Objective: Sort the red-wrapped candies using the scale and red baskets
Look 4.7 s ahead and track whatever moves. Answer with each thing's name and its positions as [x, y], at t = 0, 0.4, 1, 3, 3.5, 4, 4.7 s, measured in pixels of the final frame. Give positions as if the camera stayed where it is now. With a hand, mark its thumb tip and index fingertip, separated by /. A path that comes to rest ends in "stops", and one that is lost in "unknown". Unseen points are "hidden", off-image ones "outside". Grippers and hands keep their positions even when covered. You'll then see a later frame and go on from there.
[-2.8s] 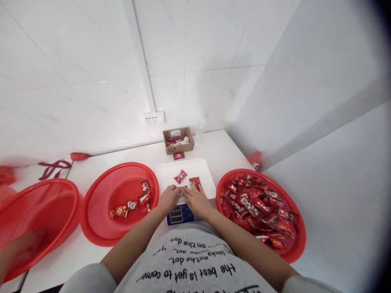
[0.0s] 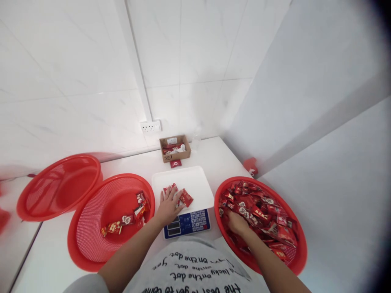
red mesh basket: [111, 221] [111, 221] [111, 221] [94, 236] [51, 247] stops
red mesh basket: [59, 187] [59, 187] [59, 187] [59, 187] [51, 188] [79, 177] [108, 174]
small red and white patterned candy: [169, 190] [169, 190] [165, 189] [172, 181] stops
red candy packet with gold print: hidden [222, 196] [180, 188] [184, 187] stops
left hand: [183, 205]/[182, 191] [177, 211]/[176, 196] [184, 203]/[178, 186] [95, 217]/[80, 206] [91, 198]/[86, 191] [91, 204]/[99, 196] [121, 196]/[124, 190]
right hand: [227, 218]/[225, 217] [224, 192]/[227, 199] [208, 209]/[206, 199] stops

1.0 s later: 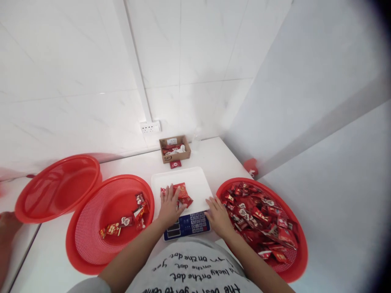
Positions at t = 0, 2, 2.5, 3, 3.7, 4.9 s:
red mesh basket: [110, 224] [92, 240] [48, 253] stops
red mesh basket: [58, 188] [58, 188] [49, 191] [78, 179] [107, 176] [119, 178]
small red and white patterned candy: [164, 191] [172, 182] stops
left hand: [184, 204]/[178, 188] [94, 219]/[79, 208] [91, 199]/[85, 193] [91, 205]/[98, 197] [121, 198]/[124, 191] [166, 194]/[169, 188]

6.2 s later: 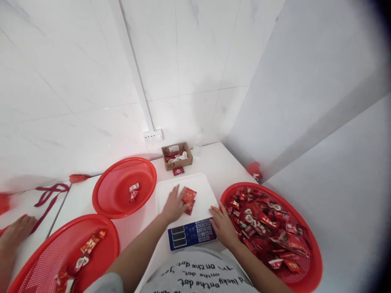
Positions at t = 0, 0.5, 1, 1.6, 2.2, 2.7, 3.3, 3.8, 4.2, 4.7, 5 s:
red candy packet: [189, 208] [178, 199] [160, 198] [139, 196] stops
red candy packet with gold print: [189, 196] [180, 194] [140, 176] stops
red and yellow candy packet: hidden hidden hidden hidden [245, 214] [203, 213] [186, 203] [179, 197] stops
left hand: [184, 204]/[182, 188] [177, 201]/[182, 195] [148, 199]/[145, 190] [176, 211]/[176, 201] [187, 222]/[189, 215] [204, 219]/[201, 206] [179, 201]/[177, 195] [186, 215]/[185, 203] [184, 218]/[184, 207] stops
right hand: [213, 219]/[208, 211] [213, 219]/[208, 211] [213, 219]/[208, 211] [230, 224]/[228, 213] [242, 213]/[238, 211] [207, 207]/[203, 206] [245, 211]/[243, 208] [274, 232]/[284, 225] [263, 218]/[265, 207] [263, 226]/[279, 219] [274, 225]/[279, 218]

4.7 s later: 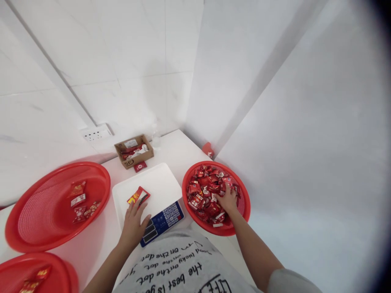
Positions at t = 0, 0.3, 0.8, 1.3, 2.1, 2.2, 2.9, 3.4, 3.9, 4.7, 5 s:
pink candy packet: hidden hidden hidden hidden [205, 187] [193, 190] [154, 216] [148, 209] [149, 211] [145, 210] [145, 210]
red candy packet with white lettering: hidden hidden hidden hidden hidden hidden hidden hidden [208, 186] [162, 201] [162, 201]
left hand: [148, 214]/[146, 204] [148, 215]/[146, 205] [149, 217]/[148, 207] [147, 217]/[146, 207] [146, 218]/[146, 208] [147, 218]/[146, 208] [152, 218]/[152, 203] [151, 212]/[154, 201] [152, 218]/[151, 205] [147, 208]/[140, 193] [158, 204]/[150, 189]
right hand: [216, 194]/[226, 185] [223, 191]/[226, 184] [207, 189]/[207, 181] [215, 189]/[213, 187] [209, 178]/[207, 178] [197, 181]/[194, 181] [168, 199]/[164, 194] [208, 200]/[207, 190] [208, 190]/[209, 184] [179, 203]/[178, 192] [179, 203]/[178, 192]

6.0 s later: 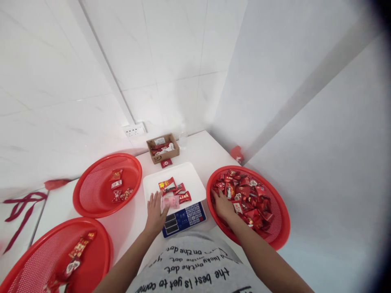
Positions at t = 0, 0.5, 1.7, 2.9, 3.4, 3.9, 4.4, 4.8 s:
red and yellow candy packet: [167, 186] [167, 186] [167, 186] [167, 183] [172, 181] [177, 182] stops
pink candy packet: [170, 201] [170, 201] hidden hidden [158, 197] [156, 191] stops
red candy packet with white lettering: [184, 197] [184, 197] [184, 197] [184, 197] [181, 198] [177, 202] stops
left hand: [167, 204]/[162, 192] [165, 206]/[161, 195] [184, 202]/[180, 186] [184, 196]/[180, 184] [182, 190]/[174, 180] [178, 196]/[174, 182] [105, 211]/[103, 205] [110, 217]/[106, 210]
right hand: [216, 202]/[212, 190] [220, 196]/[215, 196] [192, 198]/[192, 188] [192, 199]/[190, 191] stops

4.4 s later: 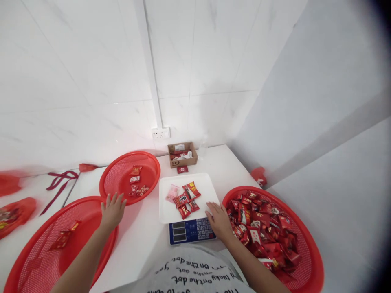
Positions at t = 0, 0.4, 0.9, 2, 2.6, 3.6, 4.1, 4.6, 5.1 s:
red mesh basket: [129, 178] [129, 178] [129, 178] [129, 178] [129, 182] [115, 178] [101, 181] [85, 186] [83, 187]
left hand: [125, 200]/[123, 194] [127, 207]/[124, 199] [128, 212]/[125, 202] [125, 210]/[124, 200] [125, 209]/[127, 203] [119, 200]/[119, 199] unknown
right hand: [207, 211]/[206, 203] [208, 210]/[207, 203] [217, 217]/[222, 206] stops

